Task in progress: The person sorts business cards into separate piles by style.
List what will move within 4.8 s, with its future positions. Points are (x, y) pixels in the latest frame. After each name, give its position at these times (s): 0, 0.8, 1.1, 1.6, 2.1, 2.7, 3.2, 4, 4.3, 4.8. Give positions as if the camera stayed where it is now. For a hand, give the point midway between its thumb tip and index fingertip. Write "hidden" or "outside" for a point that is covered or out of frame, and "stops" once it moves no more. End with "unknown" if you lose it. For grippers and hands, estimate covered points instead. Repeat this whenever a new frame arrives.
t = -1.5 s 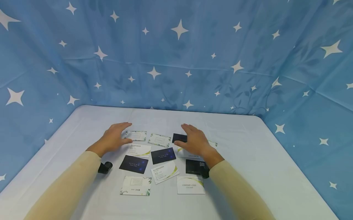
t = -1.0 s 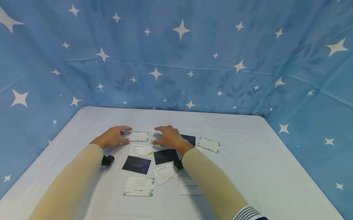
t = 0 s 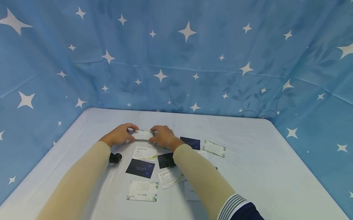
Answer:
white business card with green leaf border: (163, 144) (163, 144) (163, 144) (163, 144) (166, 143) (166, 143) (158, 135) (144, 129) stops
left hand: (138, 134) (140, 130) (140, 130) (149, 132) (162, 140) (162, 142) (153, 134) (140, 127) stops
right hand: (151, 135) (152, 130) (153, 129) (159, 130) (173, 145) (175, 145) (168, 135) (154, 129) stops

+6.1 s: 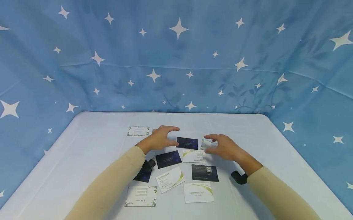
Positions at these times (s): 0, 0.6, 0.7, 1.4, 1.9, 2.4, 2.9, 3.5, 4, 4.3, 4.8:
white business card with green leaf border: (211, 145) (212, 146) (212, 147) (212, 147) (209, 145) (186, 133) (161, 128) (142, 129) (136, 130) stops
left hand: (182, 137) (205, 143) (205, 144) (207, 146) (204, 142) (180, 131) (156, 127) (137, 127) (131, 129) stops
right hand: (207, 144) (222, 150) (222, 151) (223, 148) (220, 145) (196, 134) (171, 128) (152, 127) (146, 129) stops

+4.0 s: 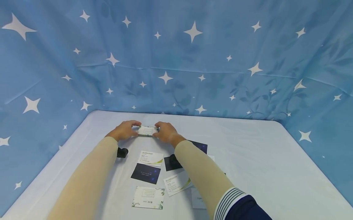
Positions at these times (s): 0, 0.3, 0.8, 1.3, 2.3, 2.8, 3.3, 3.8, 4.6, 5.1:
left hand: (141, 129) (141, 130) (141, 131) (144, 133) (147, 159) (146, 159) (146, 162) (148, 181) (146, 199) (147, 198)
right hand: (156, 130) (155, 130) (156, 131) (162, 129) (160, 160) (160, 161) (159, 164) (158, 181) (158, 200) (158, 196)

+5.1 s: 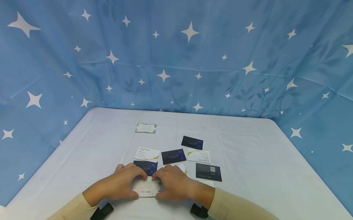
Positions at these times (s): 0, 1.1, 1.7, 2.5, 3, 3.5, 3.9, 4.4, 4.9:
white business card with green leaf border: (147, 187) (147, 133) (145, 128) stops
white business card with yellow swoosh: (147, 154) (147, 154) (147, 154) (147, 154) (147, 154) (147, 154) (147, 154) (147, 154) (153, 146)
left hand: (145, 190) (143, 135) (142, 127) (143, 127) (143, 127) (143, 138) (143, 152) (142, 154) (148, 146)
right hand: (156, 188) (155, 134) (153, 127) (154, 127) (155, 128) (157, 136) (155, 151) (156, 156) (163, 146)

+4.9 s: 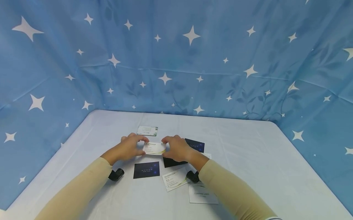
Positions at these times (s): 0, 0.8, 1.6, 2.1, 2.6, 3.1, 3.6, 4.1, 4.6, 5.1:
white business card with yellow swoosh: (154, 149) (167, 132) stops
white business card with yellow swoosh: (175, 178) (175, 178) (175, 178) (175, 178) (175, 178) (175, 178) (176, 178) (176, 178) (176, 166) (170, 139)
left hand: (149, 149) (164, 132) (164, 132) (165, 131) (170, 135) (172, 165) (172, 180) (172, 181) (170, 168) (166, 139)
right hand: (164, 148) (177, 132) (177, 132) (177, 132) (177, 139) (185, 164) (186, 176) (186, 176) (185, 166) (179, 140)

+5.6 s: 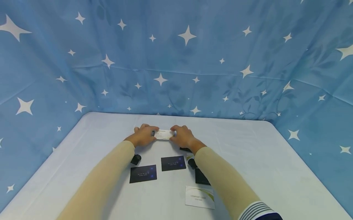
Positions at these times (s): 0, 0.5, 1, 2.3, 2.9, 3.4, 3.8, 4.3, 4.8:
left hand: (160, 134) (160, 134) (160, 133) (161, 134) (161, 134) (161, 133) (166, 137) (187, 171) (196, 196)
right hand: (172, 134) (172, 134) (173, 134) (172, 134) (172, 134) (172, 134) (178, 137) (197, 174) (209, 200)

